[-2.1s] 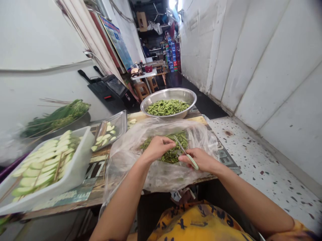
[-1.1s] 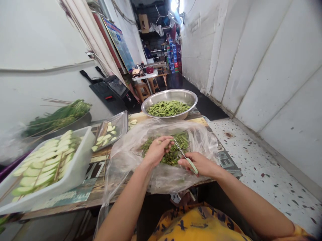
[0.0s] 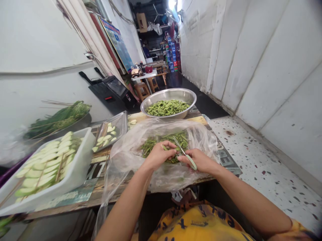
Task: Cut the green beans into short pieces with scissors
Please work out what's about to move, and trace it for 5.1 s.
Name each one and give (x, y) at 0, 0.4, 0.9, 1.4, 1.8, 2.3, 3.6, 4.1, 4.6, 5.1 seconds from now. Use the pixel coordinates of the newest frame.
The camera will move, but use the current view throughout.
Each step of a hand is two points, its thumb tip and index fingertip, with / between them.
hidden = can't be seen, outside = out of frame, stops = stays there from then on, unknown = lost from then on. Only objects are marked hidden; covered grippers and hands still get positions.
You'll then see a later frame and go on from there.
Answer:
scissors with pale green handles: (185, 155) (190, 153) (189, 154) (185, 159) (187, 155) (186, 154) (192, 155) (187, 154) stops
handful of green bean pods: (170, 148) (171, 145) (172, 141) (170, 148) (162, 146) (169, 150) hidden (170, 146) (164, 141) (166, 144)
left hand: (176, 151)/(175, 147) (174, 139)/(173, 138) (176, 143)/(175, 144) (176, 150)/(172, 154) (167, 142)/(167, 142) (172, 146)/(168, 147) (170, 136)/(170, 136) (176, 147)/(175, 145) (170, 138)/(165, 139) (172, 139)/(165, 144)

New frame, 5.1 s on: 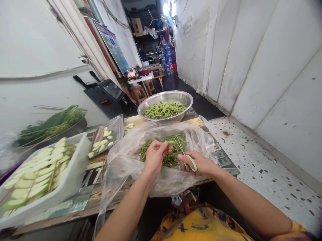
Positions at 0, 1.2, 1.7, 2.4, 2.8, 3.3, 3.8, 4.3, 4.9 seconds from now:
scissors with pale green handles: (185, 155) (194, 154) (183, 155) (184, 156) (186, 153) (201, 151) (197, 153) (185, 155) (183, 156)
handful of green bean pods: (164, 147) hidden (167, 149) (167, 147) (168, 148) (170, 142) (172, 137) (167, 141) (167, 147)
left hand: (169, 142)/(163, 146) (175, 136)/(175, 138) (175, 147)/(172, 153) (172, 146)/(168, 146) (174, 149)/(172, 145) (183, 141)/(186, 141) (174, 129)/(172, 132) (169, 137)/(169, 139) (175, 148)/(173, 148)
right hand: (177, 156)/(183, 165) (186, 153)/(189, 162) (173, 160)/(185, 167) (175, 158)/(183, 168) (179, 154)/(183, 161) (192, 144)/(190, 153) (187, 150)/(187, 158) (177, 157)/(180, 164) (174, 159)/(183, 162)

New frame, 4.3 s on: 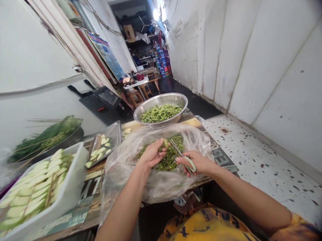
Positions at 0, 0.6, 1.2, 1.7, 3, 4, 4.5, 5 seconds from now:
scissors with pale green handles: (183, 157) (181, 158) (185, 158) (186, 156) (194, 159) (186, 158) (186, 158) (198, 157)
handful of green bean pods: (164, 145) (164, 150) (161, 149) (161, 150) (173, 141) (168, 152) stops
left hand: (166, 140)/(166, 142) (173, 151)/(171, 151) (172, 144)/(167, 146) (171, 145)/(167, 146) (175, 145)/(174, 143) (173, 148)/(168, 149) (173, 150)/(168, 151) (178, 151)/(178, 149)
right hand: (174, 160)/(179, 166) (172, 162)/(182, 164) (176, 161)/(181, 166) (178, 158)/(186, 165) (186, 163)/(192, 169) (178, 163)/(186, 169) (178, 162)/(189, 169) (190, 159)/(197, 166)

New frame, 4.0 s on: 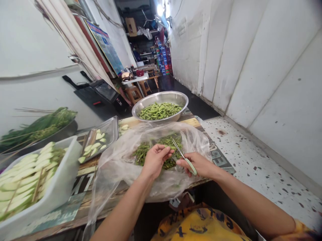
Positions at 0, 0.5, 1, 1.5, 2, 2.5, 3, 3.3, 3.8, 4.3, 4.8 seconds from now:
scissors with pale green handles: (185, 158) (185, 157) (197, 157) (194, 160) (190, 161) (186, 160) (187, 159) (186, 160) (183, 160) (192, 158) (194, 158)
handful of green bean pods: (167, 151) (168, 153) (167, 151) (165, 149) (164, 148) (170, 152) (161, 151) (162, 150) (164, 155) (155, 150) hidden
left hand: (172, 147)/(166, 148) (172, 149)/(167, 150) (176, 150)/(176, 148) (177, 150)/(178, 149) (173, 150)/(169, 149) (175, 154)/(172, 154) (171, 149)/(168, 151) (169, 147)/(163, 147) (175, 152)/(168, 152) (158, 142)/(156, 143) (163, 146)/(165, 145)
right hand: (176, 162)/(184, 169) (176, 161)/(187, 169) (189, 159)/(195, 166) (185, 164)/(192, 169) (182, 166)/(186, 169) (178, 165)/(183, 169) (178, 163)/(184, 168) (178, 165)/(182, 169) (175, 164)/(184, 171) (185, 161)/(190, 167) (186, 162)/(190, 166)

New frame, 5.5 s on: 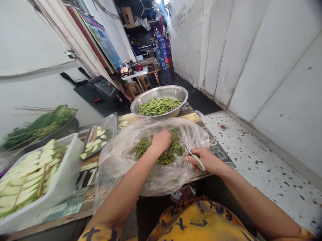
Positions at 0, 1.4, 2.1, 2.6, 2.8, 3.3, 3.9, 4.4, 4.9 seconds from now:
scissors with pale green handles: (192, 155) (184, 153) (184, 153) (201, 151) (199, 151) (189, 157) (190, 156) (184, 154) (192, 149)
small bunch of green bean pods: hidden hidden hidden hidden hidden hidden (169, 138) (170, 146) (167, 139)
left hand: (171, 141)/(171, 142) (167, 140)/(163, 142) (163, 144)/(162, 144) (152, 94)/(152, 87) (165, 141)/(168, 141) (165, 146)/(167, 144) (171, 140)/(171, 136) (176, 144)/(172, 144) (171, 134)/(169, 133)
right hand: (184, 158)/(188, 163) (175, 156)/(181, 163) (177, 156)/(186, 163) (192, 150)/(191, 156) (191, 151)/(191, 158) (181, 162)/(188, 167) (181, 161)/(189, 166) (175, 159)/(185, 166) (183, 151)/(188, 158)

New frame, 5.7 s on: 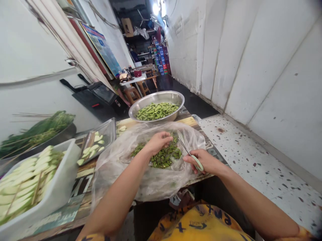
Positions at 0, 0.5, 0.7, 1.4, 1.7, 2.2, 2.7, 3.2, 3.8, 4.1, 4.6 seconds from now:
scissors with pale green handles: (191, 155) (183, 155) (183, 158) (183, 159) (185, 156) (183, 156) (192, 152) (194, 155) (190, 154) (186, 155) (184, 154)
small bunch of green bean pods: (170, 138) (169, 143) (168, 147) (170, 150) (164, 151) (171, 150) hidden hidden (172, 141) (167, 144) (166, 149)
left hand: (175, 137)/(171, 137) (175, 145)/(170, 147) (174, 148)/(168, 150) (176, 151)/(171, 152) (170, 147)/(166, 148) (175, 145)/(171, 148) (172, 136)/(173, 137) (171, 143)/(172, 140) (176, 139)/(174, 141) (173, 140)/(172, 143) (172, 144)/(171, 148)
right hand: (182, 158)/(189, 164) (175, 161)/(185, 164) (174, 162)/(188, 165) (174, 165)/(185, 167) (177, 162)/(186, 166) (175, 160)/(184, 167) (184, 154)/(190, 161) (186, 157)/(194, 164) (181, 157)/(186, 162) (178, 159)/(182, 163) (176, 159)/(184, 162)

